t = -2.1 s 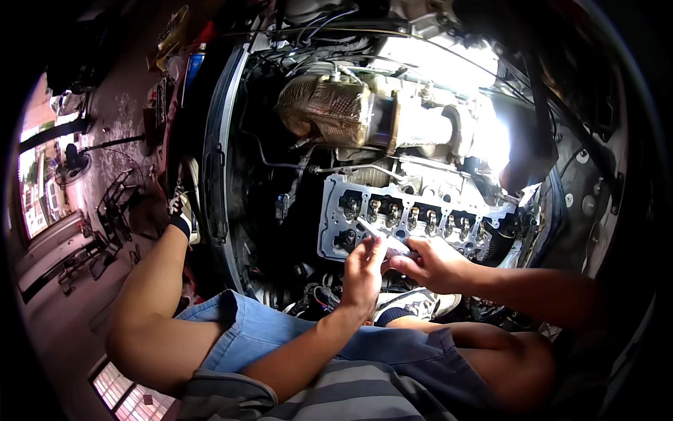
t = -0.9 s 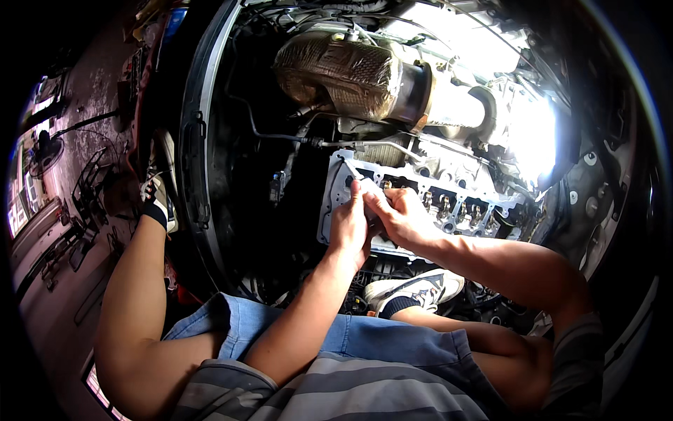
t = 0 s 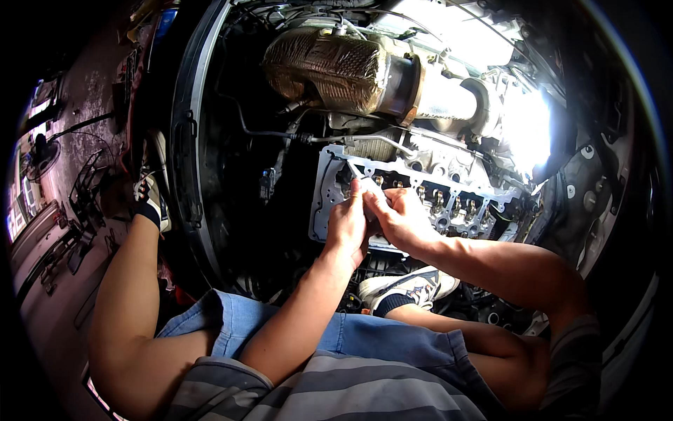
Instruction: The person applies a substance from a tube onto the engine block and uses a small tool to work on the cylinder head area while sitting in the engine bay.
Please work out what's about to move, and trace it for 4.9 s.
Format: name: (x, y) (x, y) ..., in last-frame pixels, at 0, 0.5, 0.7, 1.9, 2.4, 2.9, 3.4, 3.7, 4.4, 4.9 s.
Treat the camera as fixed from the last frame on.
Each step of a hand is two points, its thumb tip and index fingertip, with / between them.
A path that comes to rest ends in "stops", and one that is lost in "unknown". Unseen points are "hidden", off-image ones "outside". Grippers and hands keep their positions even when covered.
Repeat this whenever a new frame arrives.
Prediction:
sealant tube with white nozzle: (369, 187) (374, 189) (380, 190) (404, 198) (410, 198) (422, 202) (428, 204) (433, 204) (446, 207) (458, 211)
left hand: (352, 180)/(372, 190) (359, 181)/(380, 191) (365, 183)/(385, 195) (393, 190)/(412, 206) (401, 191)/(417, 207) (409, 196)/(423, 208) (416, 198)/(427, 212) (423, 199)/(432, 211) (438, 199)/(447, 218) (454, 207)/(458, 221)
right hand: (368, 193)/(379, 217) (375, 196)/(385, 221) (379, 199)/(386, 222) (402, 206)/(405, 229) (409, 209)/(409, 228) (424, 211)/(421, 233) (428, 213)/(428, 235) (434, 213)/(432, 236) (448, 217)/(440, 235) (457, 221)/(448, 234)

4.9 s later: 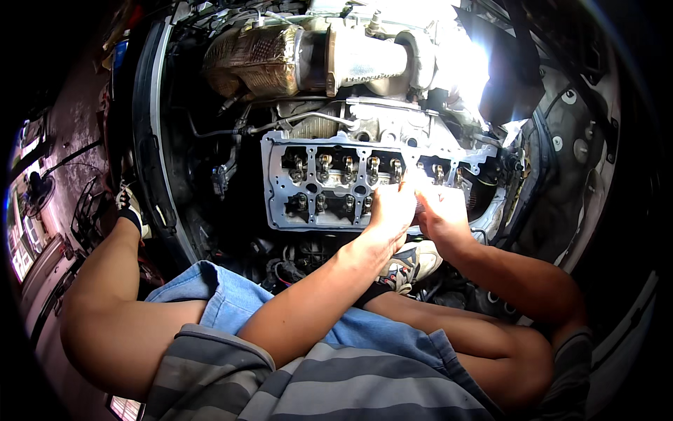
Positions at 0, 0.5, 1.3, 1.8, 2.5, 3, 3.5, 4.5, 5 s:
sealant tube with white nozzle: (419, 177) (427, 178) (442, 181) (447, 180) (458, 185) (464, 185) (469, 184) (482, 185) (487, 183)
left hand: (414, 174)/(423, 189) (425, 178)/(432, 189) (439, 191)/(443, 195) (448, 188)/(451, 192) (457, 188)/(460, 197) (466, 190)/(468, 198) (472, 188)/(473, 198) (486, 193)/(487, 201) (488, 197)/(486, 190)
right hand: (417, 188)/(410, 204) (424, 196)/(420, 202) (439, 193)/(437, 206) (446, 193)/(446, 205) (458, 194)/(454, 208) (464, 195)/(461, 211) (471, 195)/(469, 211) (484, 190)/(480, 208) (491, 187)/(485, 204)

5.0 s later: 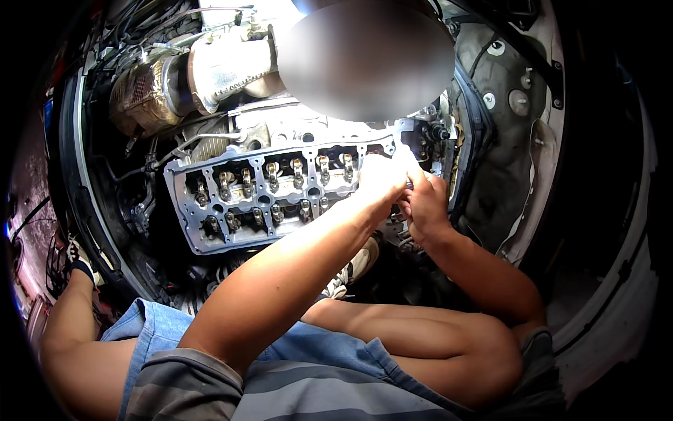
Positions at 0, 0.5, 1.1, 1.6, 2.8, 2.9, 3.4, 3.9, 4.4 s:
sealant tube with white nozzle: (407, 160) (413, 152) (419, 146) (421, 149) (410, 160) (411, 159) (415, 155) (421, 146) (421, 145)
left hand: (412, 175)/(409, 169) (414, 157)/(405, 164) (422, 141)/(414, 159) (416, 142)/(409, 163) (410, 166)/(397, 168) (411, 157)/(402, 176) (423, 149)/(407, 162) (425, 143)/(411, 164) (424, 138)/(411, 160)
right hand: (411, 164)/(406, 185) (419, 157)/(415, 174) (428, 153)/(419, 168) (426, 163)/(421, 165) (418, 164)/(405, 181) (417, 164)/(405, 182) (422, 158)/(415, 178) (431, 154)/(422, 171) (432, 155)/(424, 170)

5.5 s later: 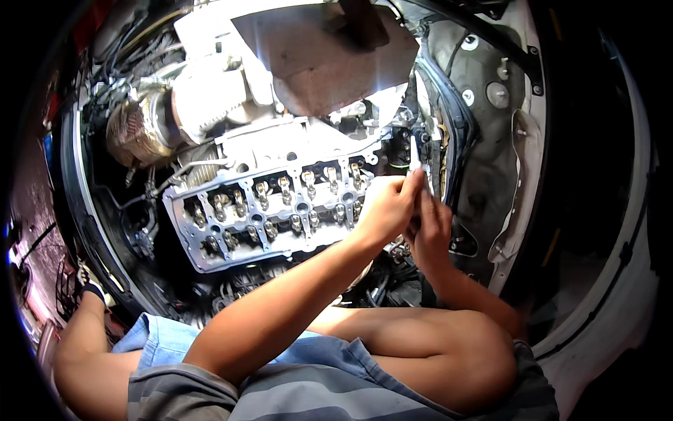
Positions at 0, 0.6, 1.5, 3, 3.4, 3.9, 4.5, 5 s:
sealant tube with white nozzle: (417, 175) (360, 275) (254, 287) (314, 273) (319, 272) (323, 271) (328, 268) (331, 266)
left hand: (419, 171)/(417, 202) (365, 263)/(363, 269) (247, 288)/(269, 287) (314, 268)/(320, 286) (317, 267)/(325, 283) (322, 269)/(330, 283) (330, 266)/(334, 283) (334, 263)/(338, 280)
right hand: (425, 189)/(411, 211) (358, 275)/(349, 288) (256, 303)/(287, 301) (318, 277)/(319, 287) (323, 275)/(328, 289) (327, 275)/(330, 288) (334, 273)/(332, 285) (338, 273)/(337, 283)

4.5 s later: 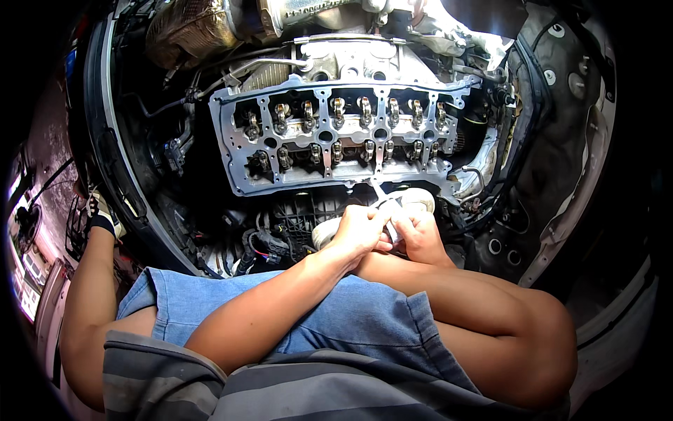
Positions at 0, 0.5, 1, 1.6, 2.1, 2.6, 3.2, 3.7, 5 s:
sealant tube with white nozzle: (388, 210) (392, 208) (398, 209) (408, 211) (416, 211) (427, 206) (436, 209) (443, 216) (436, 221)
left hand: (391, 208)/(390, 228) (396, 206)/(395, 226) (403, 205)/(400, 227) (415, 208)/(411, 229) (423, 208)/(420, 224) (434, 206)/(433, 206) (441, 207)/(434, 216) (450, 212)/(438, 222) (443, 228)/(436, 221)
right hand: (395, 217)/(389, 230) (401, 217)/(396, 229) (405, 218)/(401, 232) (418, 220)/(412, 238) (424, 220)/(416, 236) (432, 217)/(423, 233) (440, 218)/(428, 235) (446, 221)/(434, 235) (430, 237)/(427, 235)

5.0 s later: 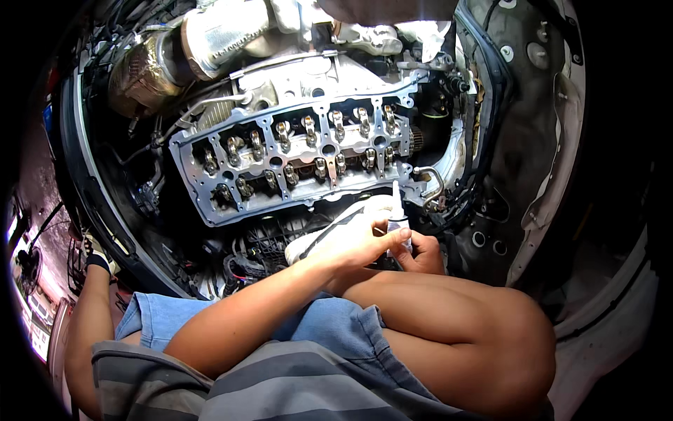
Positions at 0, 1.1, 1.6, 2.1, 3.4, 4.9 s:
sealant tube with white nozzle: (399, 226) (284, 158) (263, 160) (272, 163) (308, 175) (313, 164)
left hand: (403, 233)/(399, 225) (277, 218)/(277, 190) (271, 227)/(267, 215) (274, 225)/(282, 222) (308, 224)/(308, 219) (303, 172)/(319, 180)
right hand: (394, 243)/(393, 241) (289, 220)/(294, 212) (292, 233)/(292, 230) (281, 222)/(269, 214) (311, 201)/(303, 198) (329, 203)/(348, 197)

